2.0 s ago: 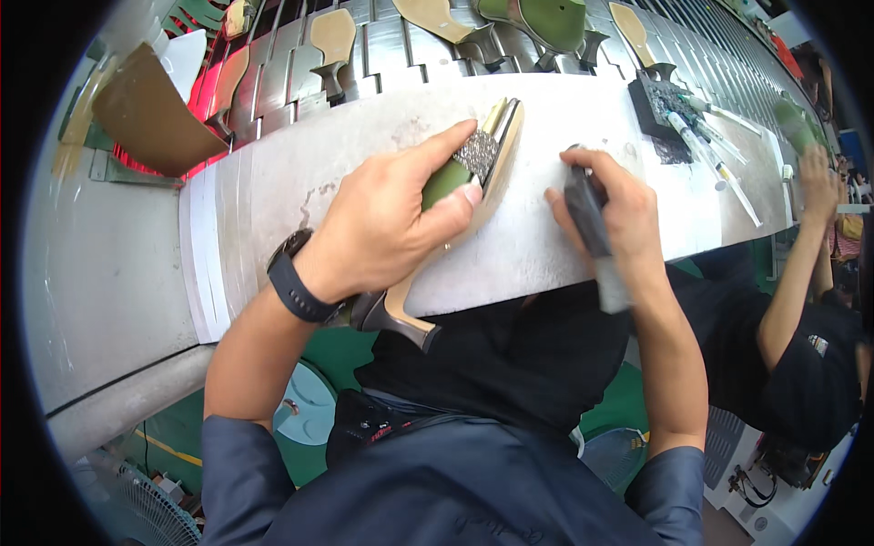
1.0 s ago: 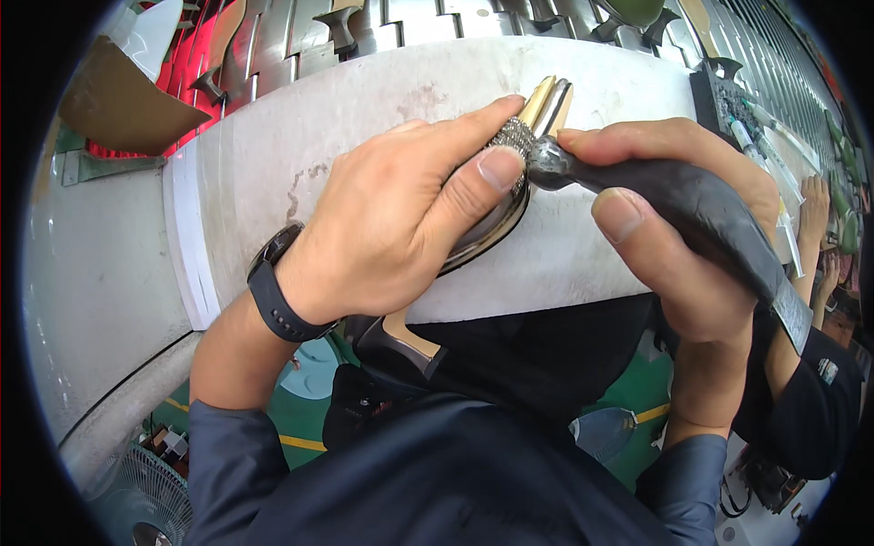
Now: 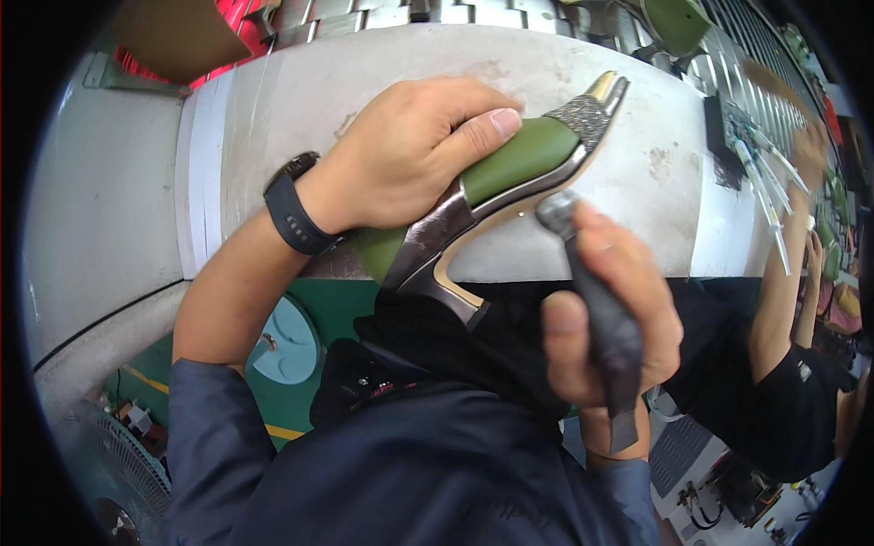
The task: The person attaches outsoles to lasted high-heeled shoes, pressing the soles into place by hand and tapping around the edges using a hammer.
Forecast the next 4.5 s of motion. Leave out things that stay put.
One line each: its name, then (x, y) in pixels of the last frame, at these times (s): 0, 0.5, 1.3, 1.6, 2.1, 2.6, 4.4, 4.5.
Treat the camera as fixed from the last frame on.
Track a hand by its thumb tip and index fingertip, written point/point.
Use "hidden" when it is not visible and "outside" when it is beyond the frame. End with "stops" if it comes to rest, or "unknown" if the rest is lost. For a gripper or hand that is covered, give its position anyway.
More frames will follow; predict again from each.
dark metal cobbler's hammer: (605, 317) (528, 335) (702, 219) (700, 218) (684, 129) (794, 352) (619, 321) (623, 324)
silver high-heeled shoe on green last: (492, 184) (525, 187) (553, 175) (561, 171) (543, 168) (699, 154) (441, 193) (442, 193)
left hand: (518, 104)/(530, 98) (527, 125)/(527, 117) (549, 193)/(576, 86) (550, 191)/(573, 86) (546, 185)/(564, 80) unknown
right hand: (530, 283)/(570, 233) (487, 314)/(505, 259) (658, 189)/(657, 152) (665, 193)/(665, 157) (673, 90)/(658, 87) (791, 368)/(805, 270) (568, 338)/(572, 276) (557, 338)/(562, 273)

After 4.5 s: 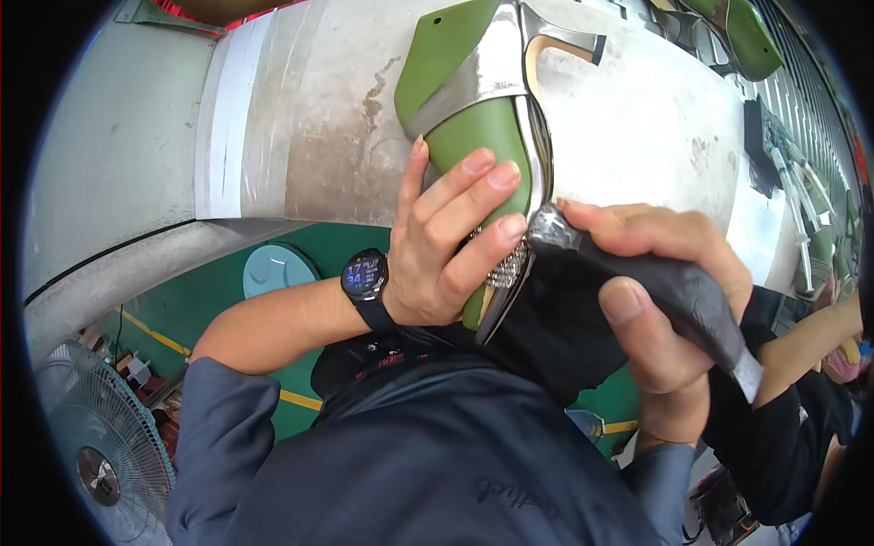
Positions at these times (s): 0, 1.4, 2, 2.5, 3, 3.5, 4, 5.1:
dark metal cobbler's hammer: (669, 289) (690, 190) (685, 144) (684, 94) (665, 119) (749, 319) (576, 405) (663, 186)
silver high-heeled shoe on green last: (485, 141) (496, 158) (495, 167) (496, 159) (484, 138) (492, 133) (487, 124) outside
left hand: (504, 238)/(518, 217) (514, 263)/(519, 246) (519, 302)/(525, 261) (522, 272)/(521, 250) (522, 255)/(509, 214) (530, 258)/(520, 211) (521, 242)/(520, 187) unknown
right hand: (602, 297)/(607, 231) (628, 153)/(610, 125) (596, 83)/(588, 97) (587, 38)/(583, 49) (591, 82)/(579, 85) (775, 333)/(765, 257) (502, 404)/(529, 354) outside

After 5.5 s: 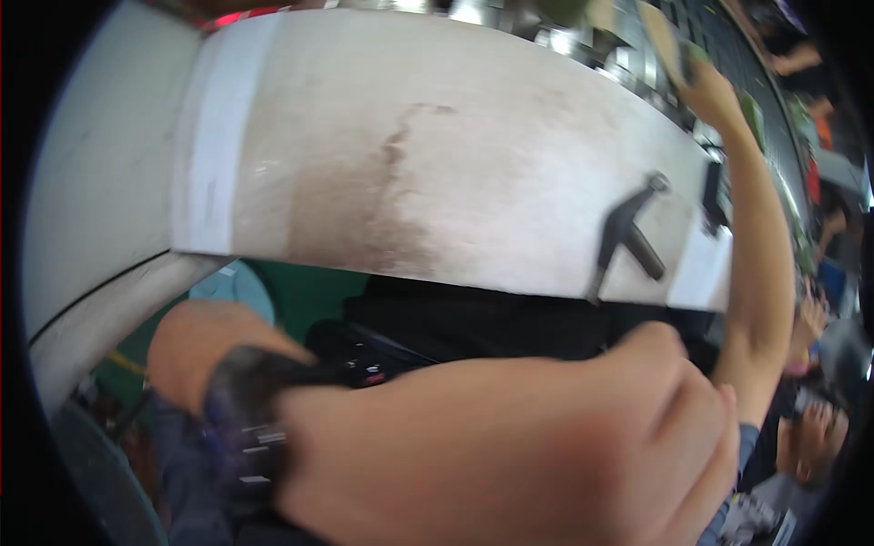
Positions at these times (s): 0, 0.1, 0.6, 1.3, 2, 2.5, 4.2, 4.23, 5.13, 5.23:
silver high-heeled shoe on green last: hidden hidden hidden outside outside (526, 148) (655, 266) (660, 284) (643, 470) (643, 471)
tan outsole with silver heel: (664, 49) (684, 60) (753, 18) outside (744, 47) (605, 192) (629, 325) (637, 342) (665, 492) (666, 491)
left hand: (673, 487)/(687, 482) (705, 462)/(717, 451) (602, 201)/(576, 191) (595, 195)/(591, 180) (592, 189)/(608, 147) (541, 136)/(599, 78) (813, 191)/(810, 81) (817, 236)/(822, 118) outside/(768, 385) outside/(767, 392)
right hand: (679, 77)/(692, 56) (700, 111)/(703, 81) (759, 33)/(749, 39) outside (733, 18)/(741, 43) (597, 188)/(564, 174) (600, 332)/(591, 312) (606, 343)/(595, 321) (627, 455)/(584, 433) (628, 453)/(584, 437)

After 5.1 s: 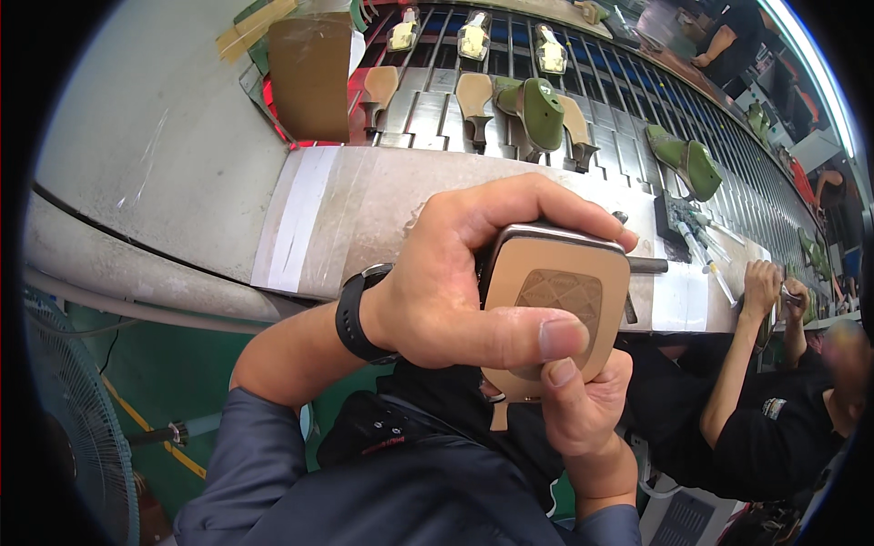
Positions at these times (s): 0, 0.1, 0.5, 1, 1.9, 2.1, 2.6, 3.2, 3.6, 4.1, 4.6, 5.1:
silver high-heeled shoe on green last: (492, 266) (493, 268) (501, 265) (545, 240) (516, 251) (504, 268) (471, 299) (462, 286) (551, 267) (467, 290) (461, 272) (450, 279)
tan outsole with silver heel: (549, 311) (553, 313) (554, 335) (602, 275) (571, 317) (529, 341) (453, 355) (420, 324) (571, 296) (490, 309) (478, 314) (464, 303)
left hand: (566, 349)/(603, 221) (572, 344)/(606, 225) (583, 277)/(612, 239) (567, 112)/(627, 142) (562, 231)/(583, 198) (511, 270)/(533, 243) (473, 270)/(432, 241) (440, 247)/(412, 202) (455, 135)/(507, 160) (484, 182)/(497, 211) (431, 151)/(496, 213) (431, 162)/(499, 215)
right hand: (553, 349)/(511, 340) (554, 349)/(512, 343) (552, 352)/(516, 352) (630, 261)/(574, 259) (608, 323)/(547, 327) (539, 363)/(507, 369) (434, 385)/(445, 367) (452, 345)/(477, 350) (684, 243)/(667, 201) (519, 332)/(547, 274) (495, 317)/(503, 290) (489, 282)/(486, 255)

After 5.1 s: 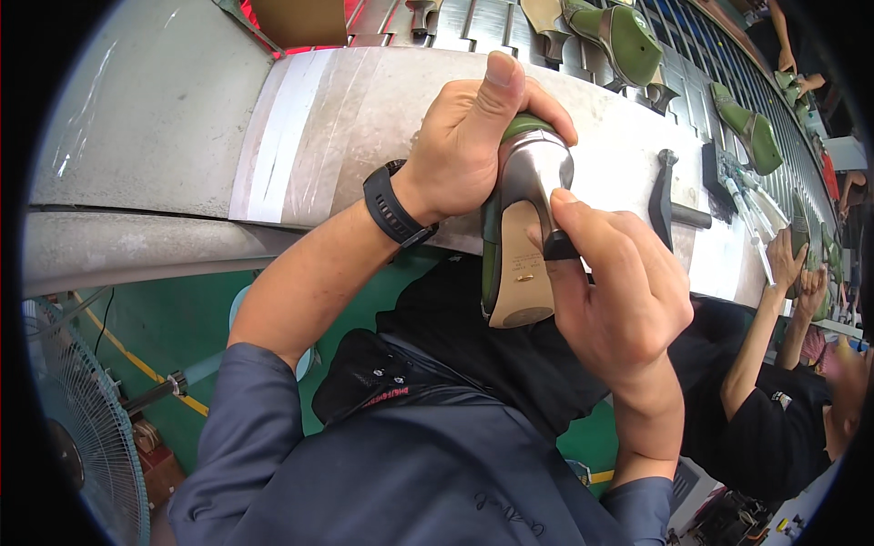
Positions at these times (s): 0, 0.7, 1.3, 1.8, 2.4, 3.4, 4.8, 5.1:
dark metal cobbler's hammer: (664, 207) (664, 207) (664, 207) (664, 207) (664, 207) (664, 207) (664, 207) (667, 244)
silver high-heeled shoe on green last: (503, 212) (536, 188) (533, 193) (536, 196) (527, 198) (544, 195) (564, 182) (586, 188)
tan outsole with silver heel: (526, 248) (570, 207) (575, 214) (574, 208) (531, 244) (536, 244) (576, 225) (590, 219)
left hand: (499, 51)/(570, 136) (608, 79)/(598, 95) (611, 76)/(603, 101) (603, 62)/(597, 90) (485, 267)/(473, 213) (522, 231)/(529, 163) (545, 230)/(569, 131) (590, 229)/(637, 136)
right hand: (557, 222)/(569, 189) (590, 132)/(598, 106) (556, 132)/(563, 113) (549, 127)/(557, 123) (552, 247)/(574, 188) (554, 246)/(576, 225) (661, 203)/(684, 166) (666, 244)/(659, 211)

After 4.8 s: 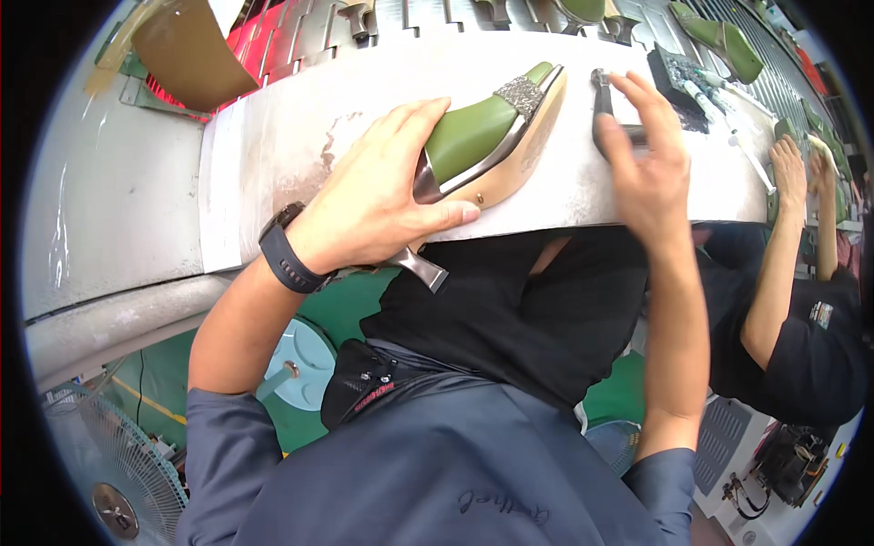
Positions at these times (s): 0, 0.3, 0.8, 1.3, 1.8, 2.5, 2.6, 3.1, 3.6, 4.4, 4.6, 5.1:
dark metal cobbler's hammer: (605, 120) (611, 172) (623, 111) (628, 52) (521, 240) (477, 257) (479, 258) (717, 191) (798, 471) (584, 247) (585, 168) (542, 284)
silver high-heeled shoe on green last: (462, 143) (484, 141) (493, 147) (493, 149) (490, 146) (485, 153) (486, 148) (462, 41) (507, 207) (409, 152) (415, 149) (408, 154)
tan outsole with silver heel: (492, 184) (501, 173) (425, 233) (422, 241) (479, 190) (463, 211) (466, 209) (513, 64) (566, 219) (461, 145) (470, 142) (462, 136)
left hand: (460, 200)/(450, 90) (508, 183)/(527, 63) (498, 187)/(528, 65) (492, 191)/(524, 68) (492, 185)/(522, 54) (496, 156)/(493, 118) (495, 153)/(491, 116) (542, 126)/outside (572, 238)/(632, 72) (484, 246)/(438, 182) (490, 248)/(438, 186) (449, 224)/(442, 194)
right hand: (593, 127)/(603, 76) (624, 172)/(604, 138) (591, 132)/(578, 110) (600, 60)/(588, 55) (491, 211)/(505, 179) (451, 269)/(452, 220) (445, 268)/(442, 219) (646, 165)/(647, 113) (708, 490)/(718, 257) (555, 243)/(547, 205) (572, 184)/(554, 141) (490, 294)/(486, 249)

